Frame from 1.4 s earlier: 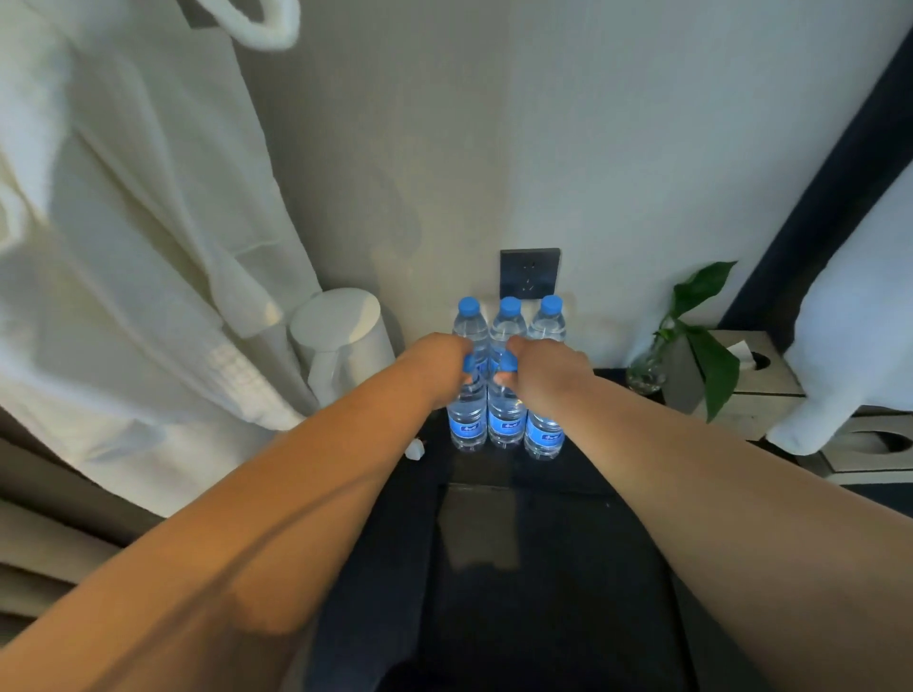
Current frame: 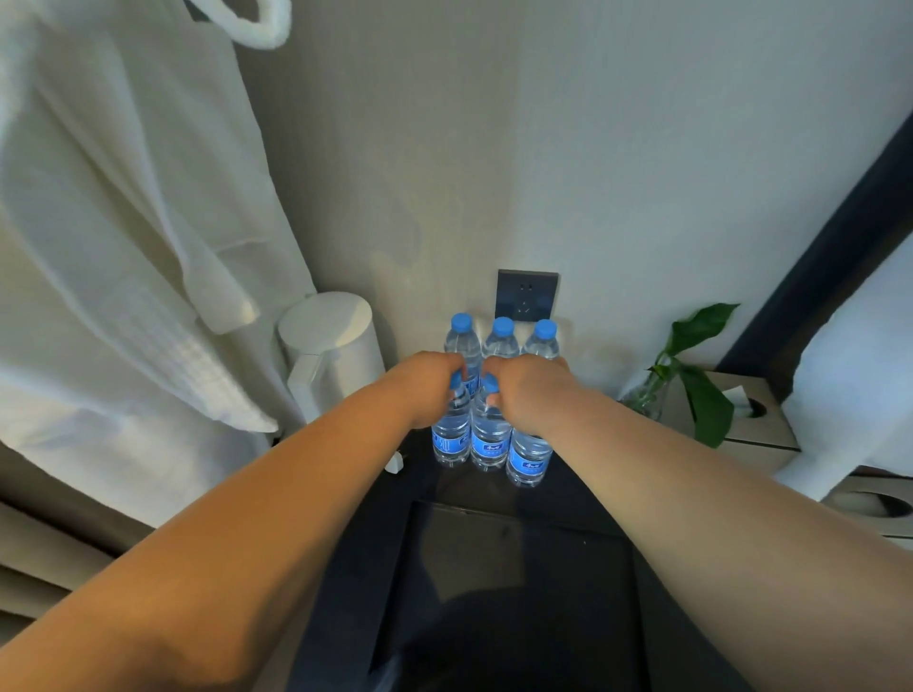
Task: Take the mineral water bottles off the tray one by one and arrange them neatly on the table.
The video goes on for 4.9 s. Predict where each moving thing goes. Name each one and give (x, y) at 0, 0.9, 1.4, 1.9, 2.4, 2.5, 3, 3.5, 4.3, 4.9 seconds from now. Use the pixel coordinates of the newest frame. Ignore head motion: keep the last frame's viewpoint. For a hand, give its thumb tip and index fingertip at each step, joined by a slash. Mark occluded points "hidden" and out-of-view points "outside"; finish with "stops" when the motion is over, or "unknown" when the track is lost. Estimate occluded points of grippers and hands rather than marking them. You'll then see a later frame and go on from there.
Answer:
clear water bottle with blue cap and label: (451, 428) (450, 426) (451, 420) (451, 415) (454, 404) (453, 403) (456, 401) (458, 401) (464, 412) (464, 412)
clear water bottle with blue cap and label: (489, 431) (486, 428) (486, 418) (486, 415) (488, 403) (487, 403) (490, 402) (493, 402) stops
clear water bottle with blue cap and label: (529, 449) (529, 449) (529, 449) (529, 449) (529, 449) (529, 449) (529, 449) (529, 449) (533, 440) (536, 414)
left hand: (449, 391)/(461, 372) (448, 388)/(451, 373) (450, 382)/(452, 365) (447, 378)/(448, 366) (454, 366)/(456, 350) (454, 364)/(455, 351) (456, 362)/(460, 349) (460, 359)/(462, 348) (481, 393)/(477, 340) (498, 360)/(499, 340)
right hand: (497, 393)/(494, 380) (500, 393)/(493, 374) (491, 377)/(500, 363) (495, 378)/(496, 366) (508, 368)/(492, 351) (508, 369)/(491, 349) (500, 366)/(495, 355) (503, 364)/(498, 348) (526, 409)/(538, 391) (542, 376)/(543, 364)

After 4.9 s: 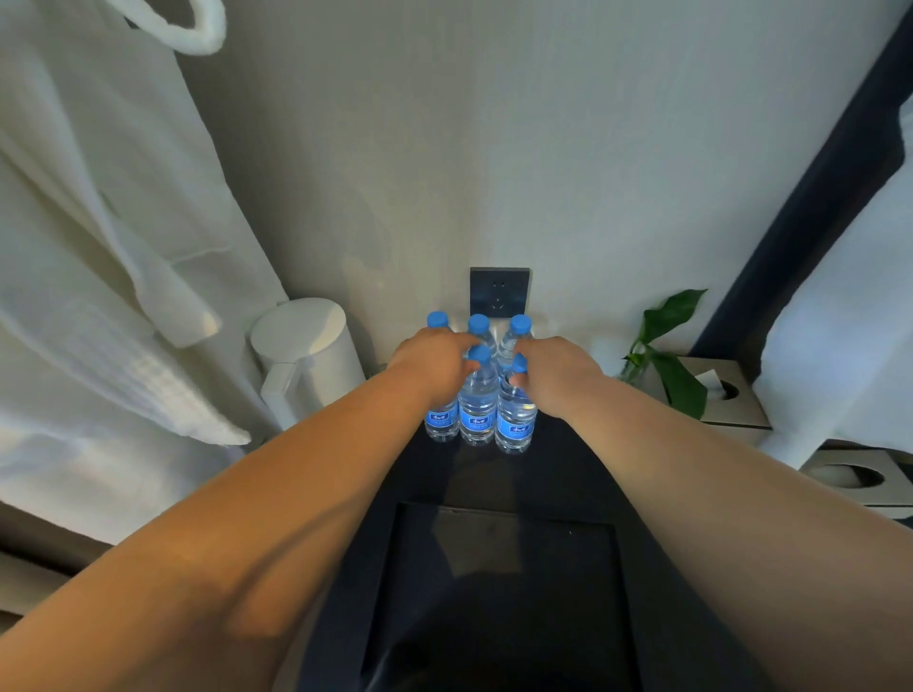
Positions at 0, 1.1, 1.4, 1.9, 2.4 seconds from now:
right hand: (519, 371)/(520, 359) (528, 366)/(524, 351) (523, 362)/(521, 343) stops

